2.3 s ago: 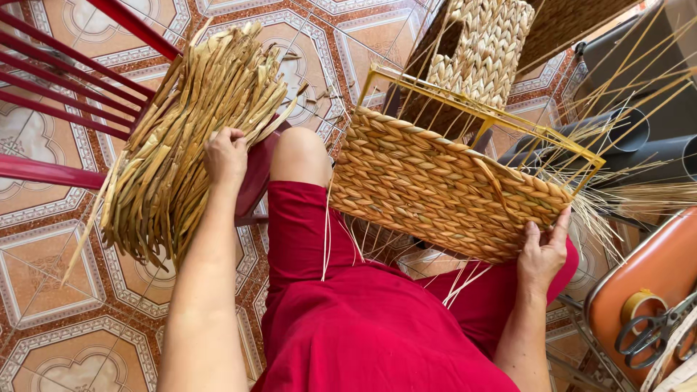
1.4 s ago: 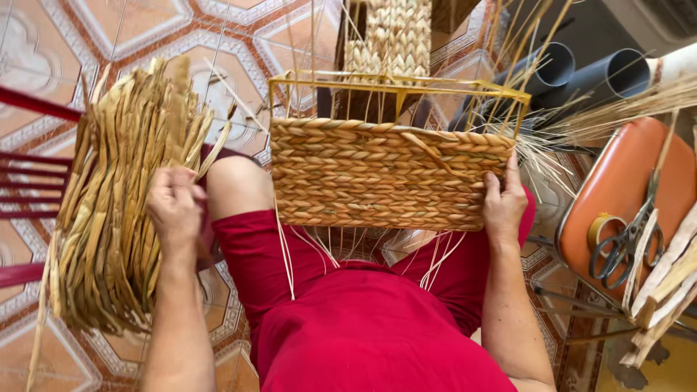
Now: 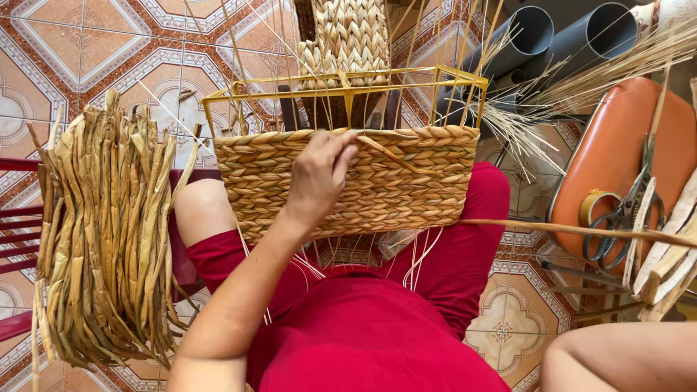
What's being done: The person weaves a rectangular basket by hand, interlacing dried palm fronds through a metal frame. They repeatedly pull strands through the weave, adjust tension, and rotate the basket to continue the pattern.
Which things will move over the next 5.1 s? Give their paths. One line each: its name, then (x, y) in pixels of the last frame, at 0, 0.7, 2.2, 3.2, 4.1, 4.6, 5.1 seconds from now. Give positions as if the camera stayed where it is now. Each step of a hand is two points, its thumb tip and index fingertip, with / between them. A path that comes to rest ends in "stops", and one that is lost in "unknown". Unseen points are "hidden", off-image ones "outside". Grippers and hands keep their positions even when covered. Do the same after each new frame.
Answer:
long dried palm strand: (577, 230) (499, 186) (415, 172) (427, 221) (466, 98) (494, 169) (504, 130)
left hand: (355, 146)/(356, 134) (360, 141)/(355, 137) (372, 128)/(374, 128) (386, 114)/(388, 120) (395, 126)/(387, 122) (387, 126)/(390, 122) (407, 125)/(393, 129)
right hand: (649, 200)/(667, 177) (384, 132)/(386, 125) (416, 101)/(411, 102) (423, 141)/(431, 136) (417, 140)/(412, 128) (447, 123)/(438, 128) (434, 122)/(447, 114)

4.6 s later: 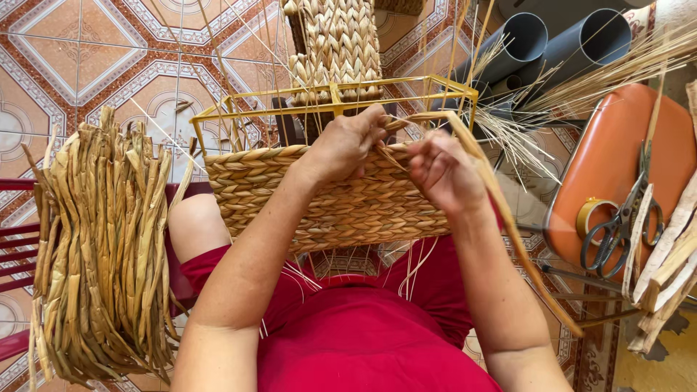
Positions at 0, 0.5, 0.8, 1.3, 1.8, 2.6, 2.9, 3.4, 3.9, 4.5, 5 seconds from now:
woven rectangular basket on yellow metal frame: (335, 183) (335, 178) (334, 180) (334, 176) (332, 177) (334, 181) (331, 179) (340, 176) (318, 185) stops
long dried palm strand: (487, 176) (495, 138) (497, 161) (488, 169) (427, 142) (421, 159) (424, 160) (427, 152) (440, 165) (437, 164) (437, 172)
left hand: (378, 136)/(381, 132) (397, 134)/(384, 138) (400, 122)/(392, 135) (373, 117)/(372, 103) (389, 131)/(392, 127) (403, 127)/(402, 126) (398, 123)/(401, 127) (407, 119)/(406, 120) (140, 216)/(135, 209) (131, 245)/(128, 247) (67, 241)/(72, 241)
right hand: (437, 131)/(428, 137) (423, 133)/(435, 125) (404, 155)/(409, 134) (413, 144)/(412, 137) (430, 156)/(428, 151) (417, 136)/(420, 122) (432, 139)/(440, 137) (439, 134)/(448, 136) (474, 192)/(470, 188) stops

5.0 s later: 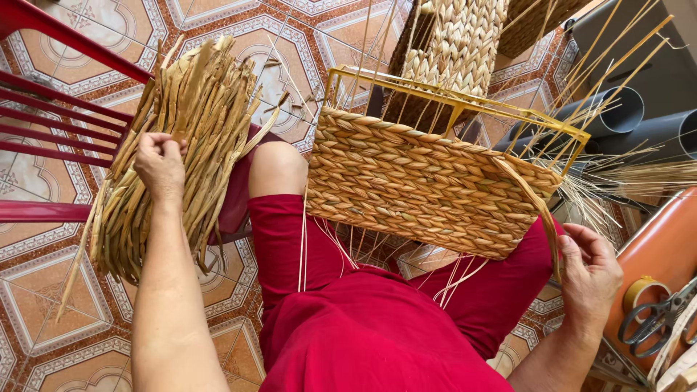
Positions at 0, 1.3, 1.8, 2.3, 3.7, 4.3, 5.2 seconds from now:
long dried palm strand: (538, 204) (556, 215) (549, 213) (528, 187) (580, 146) (533, 236) hidden
long dried palm strand: (190, 98) (620, 316) outside (656, 254) (638, 280) (679, 199) (645, 227)
left hand: (170, 135)/(173, 137) (518, 259)/(526, 247) (510, 151)/(514, 139) (508, 160)/(508, 155) (516, 164)/(522, 158) (526, 157)/(526, 155) (538, 167)/(546, 135)
right hand: (566, 237)/(571, 227) outside (693, 230)/outside (528, 164)/(533, 158) (542, 151)/(559, 129) (605, 179)/(609, 155) (558, 184)/(561, 171)

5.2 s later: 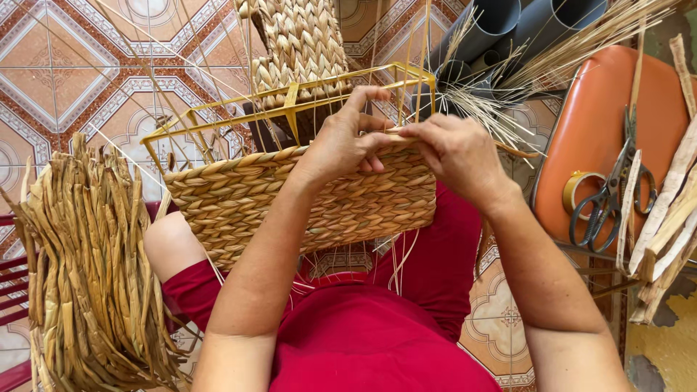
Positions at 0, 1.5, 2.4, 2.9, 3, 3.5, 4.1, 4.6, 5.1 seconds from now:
long dried palm strand: (501, 148) (478, 221) (427, 192) (457, 139) (457, 134) (471, 64) (447, 179) (446, 172) (456, 115)
left hand: (387, 137)/(382, 102) (385, 134)/(388, 117) (396, 118)/(390, 128) (395, 127)/(392, 119) (391, 115)/(389, 109) (401, 122)/(397, 116) (405, 120)/(403, 120) (381, 119)/(378, 120) (435, 125)/(423, 121)
right hand: (412, 145)/(405, 132) (429, 103)/(425, 98) (413, 134)/(425, 129) (412, 182)/(422, 173) (413, 179)/(414, 167) (430, 123)/(426, 113) (432, 119)/(437, 88) (466, 120)/(468, 111) (480, 108)/(489, 101)

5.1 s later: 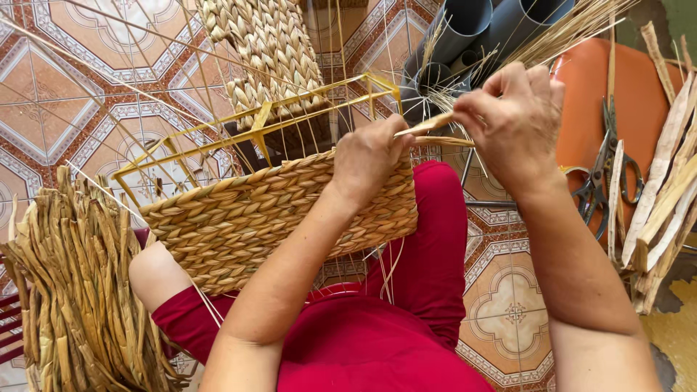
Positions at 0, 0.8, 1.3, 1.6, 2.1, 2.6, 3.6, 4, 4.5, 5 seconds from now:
long dried palm strand: (436, 122) (379, 78) (347, 69) (329, 87) (340, 84) (412, 94) (499, 170) (264, 197) (350, 246) (393, 175)
left hand: (414, 135)/(402, 132) (392, 144)/(378, 144) (388, 130)/(381, 112) (398, 120)/(398, 117) (389, 134)/(387, 128) (379, 128)/(381, 122) (423, 130)/(417, 116) (402, 114)/(403, 114) (392, 129)/(388, 111) (392, 107)/(379, 106)
right hand: (457, 115)/(466, 107) (402, 112)/(400, 99) (414, 123)/(404, 121) (403, 112)/(394, 101) (425, 95)/(419, 100) (460, 91)/(456, 100) (569, 212)/(542, 152) (417, 134)/(415, 127) (395, 115)/(395, 107) (405, 134)/(405, 106)

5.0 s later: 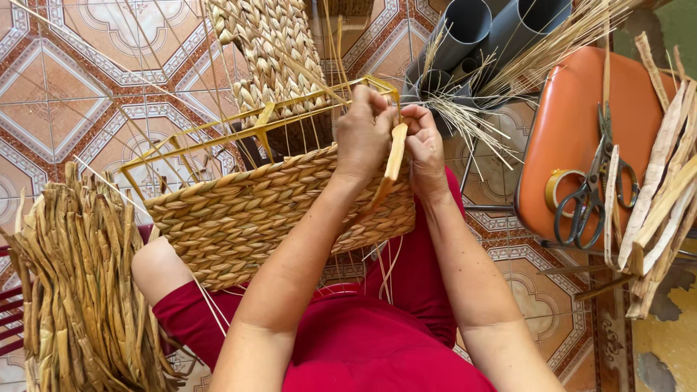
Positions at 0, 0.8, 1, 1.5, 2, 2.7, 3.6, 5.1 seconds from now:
woven rectangular basket on yellow metal frame: (281, 201) (277, 204) (276, 201) (276, 203) (281, 209) (310, 219) (369, 153) (434, 125)
long dried palm strand: (390, 174) (363, 168) (360, 141) (406, 173) (333, 162) (327, 195) (431, 168) (519, 200)
left hand: (391, 108)/(378, 106) (361, 186)/(375, 175) (368, 145)/(375, 136) (385, 141)/(384, 114) (314, 184)/(324, 177) (191, 293)/(166, 271) (145, 348)/(133, 352) (332, 220)/(325, 191)
right hand: (403, 134)/(403, 108) (392, 127)/(385, 112) (384, 119)/(384, 114) (390, 115)/(385, 112) (388, 121)/(393, 117) (455, 184)/(448, 164) (542, 200)/(538, 166) (558, 178)/(542, 136)

